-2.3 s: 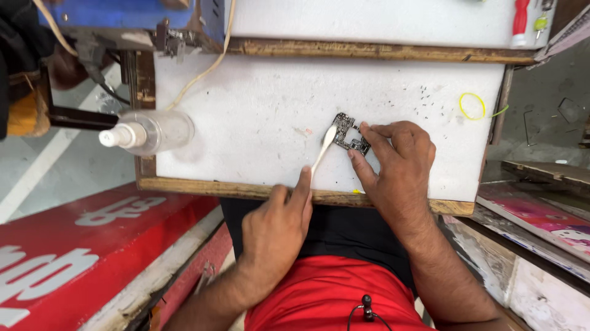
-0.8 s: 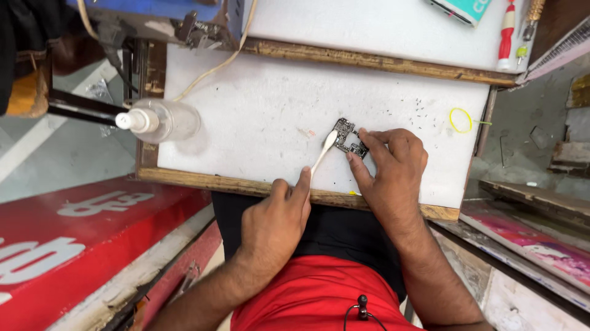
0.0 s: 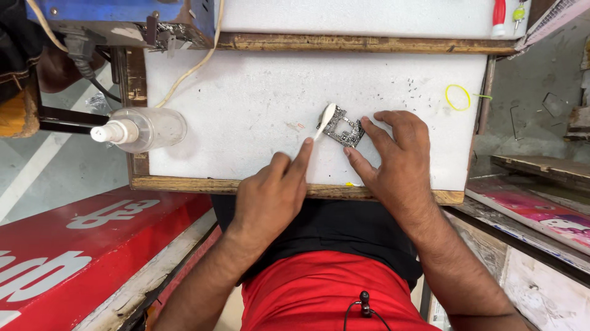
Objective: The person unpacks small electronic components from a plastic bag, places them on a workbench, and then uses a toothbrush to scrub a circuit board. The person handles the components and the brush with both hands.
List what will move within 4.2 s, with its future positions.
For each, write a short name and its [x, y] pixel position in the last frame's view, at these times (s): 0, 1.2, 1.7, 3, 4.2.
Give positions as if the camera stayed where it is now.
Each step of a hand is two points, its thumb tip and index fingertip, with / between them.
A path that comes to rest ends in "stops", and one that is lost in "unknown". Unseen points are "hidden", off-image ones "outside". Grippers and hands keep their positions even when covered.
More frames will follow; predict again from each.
white toothbrush: [315, 137] [280, 167] [281, 157] [351, 176] [346, 158]
small black circuit board: [342, 127] [338, 128] [365, 127] [390, 126] [388, 146]
left hand: [301, 177]/[306, 143] [276, 202]/[271, 170] [282, 191]/[278, 163] [341, 202]/[351, 155] [321, 197]/[354, 160]
right hand: [350, 152]/[364, 120] [343, 153]/[354, 112] [360, 135]/[356, 115] [425, 114]/[423, 49] [419, 125]/[398, 68]

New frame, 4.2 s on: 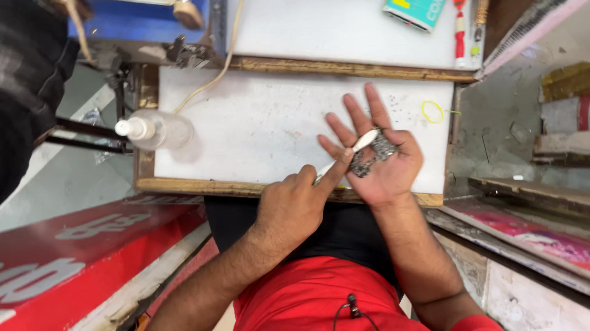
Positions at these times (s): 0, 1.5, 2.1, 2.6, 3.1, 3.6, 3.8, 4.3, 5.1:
white toothbrush: [336, 164] [335, 172] [341, 181] [351, 193] [351, 199] [355, 196] [359, 184] [354, 193] [347, 177]
small black circuit board: [372, 153] [368, 158] [389, 153] [380, 152] [379, 157] [378, 162] [361, 165] [364, 167] [377, 175]
left hand: [313, 200]/[342, 164] [319, 207]/[341, 166] [331, 206]/[358, 178] [331, 210]/[355, 182] [332, 213]/[354, 182] [346, 215]/[370, 183] [345, 216]/[368, 184] [336, 211]/[360, 177] [339, 210]/[363, 180]
right hand: [396, 133]/[377, 87] [411, 116]/[367, 93] [439, 119]/[403, 105] [436, 119]/[394, 110] [433, 120]/[392, 111] [436, 125]/[377, 125] [427, 132]/[361, 137] [428, 132]/[365, 118] [437, 140]/[377, 108]

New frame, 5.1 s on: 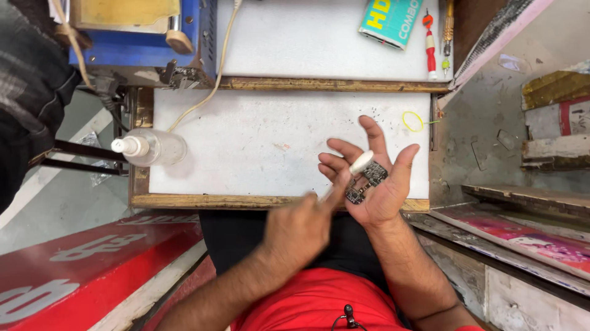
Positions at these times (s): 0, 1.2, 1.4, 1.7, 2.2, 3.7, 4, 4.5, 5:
white toothbrush: [337, 185] [345, 189] [342, 184] [339, 182] [334, 201] [349, 211] [333, 190] [345, 210] [350, 192]
small black circuit board: [366, 182] [364, 175] [368, 179] [372, 177] [385, 167] [378, 171] [382, 171] [373, 175] [356, 179]
left hand: [331, 217]/[353, 187] [334, 211]/[357, 179] [336, 214]/[359, 180] [323, 213]/[347, 182] [328, 217]/[349, 182] [335, 222]/[354, 190] [330, 222]/[349, 194] [341, 228]/[362, 194] [343, 224]/[361, 188]
right hand: [421, 148]/[363, 119] [424, 147]/[369, 117] [427, 146]/[371, 116] [426, 141]/[378, 111] [429, 126]/[386, 99] [427, 134]/[396, 125] [427, 133]/[395, 123] [430, 143]/[373, 129] [418, 146]/[353, 135]

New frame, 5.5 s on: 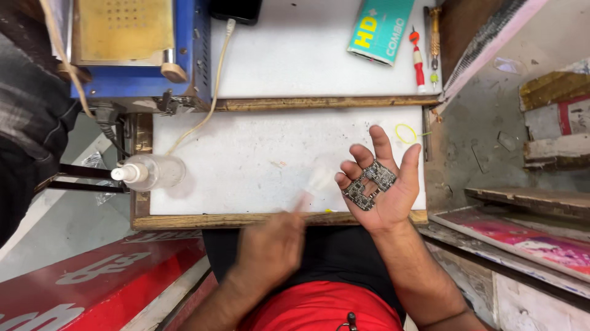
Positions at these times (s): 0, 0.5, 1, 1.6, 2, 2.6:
white toothbrush: [302, 202] [250, 149] stops
small black circuit board: [369, 186] [347, 232] [322, 217] [306, 220] [320, 248] [360, 291]
left hand: [301, 219]/[308, 196] [312, 236]/[314, 218] [307, 231]/[304, 221] [297, 241]/[295, 207] [305, 265]/[304, 227] [330, 298]/[332, 269]
right hand: [422, 148]/[377, 130] [409, 200]/[373, 172] [359, 96]/[343, 74] [220, 10]/outside [218, 7]/outside [375, 128]/[363, 122]

